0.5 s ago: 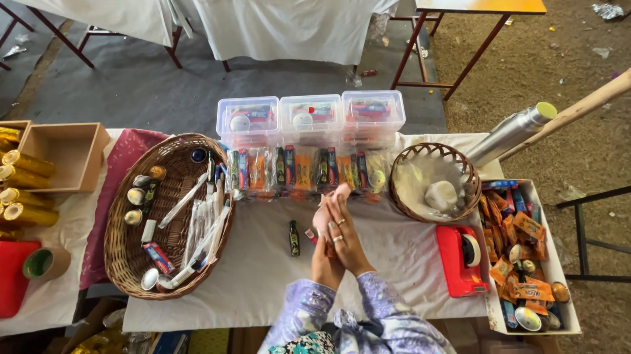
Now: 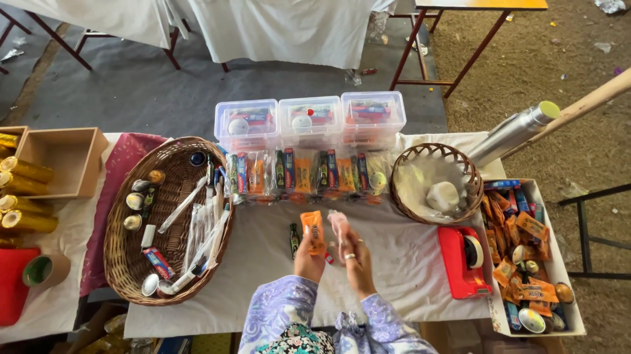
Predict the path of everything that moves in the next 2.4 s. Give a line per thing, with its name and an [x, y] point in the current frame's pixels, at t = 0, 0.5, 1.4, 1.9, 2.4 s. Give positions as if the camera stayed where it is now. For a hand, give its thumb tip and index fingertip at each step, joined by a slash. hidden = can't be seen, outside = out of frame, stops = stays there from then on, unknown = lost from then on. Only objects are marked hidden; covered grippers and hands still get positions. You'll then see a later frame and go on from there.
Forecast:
orange soap packet: [313, 231] [300, 240] [275, 259] stops
pink cloth: [339, 228] [352, 247] [353, 212] [329, 219] [327, 209]
small dark green bottle: [294, 240] [294, 240] [319, 224] [339, 212] [345, 214]
left hand: [308, 230]/[318, 220] [283, 243]/[268, 239] [343, 250]/[339, 243] [325, 226]/[332, 234] [318, 225]/[340, 236]
right hand: [345, 242]/[342, 226] [362, 250]/[360, 241] [348, 231]/[361, 197] [342, 229]/[328, 225] [351, 229]/[336, 217]

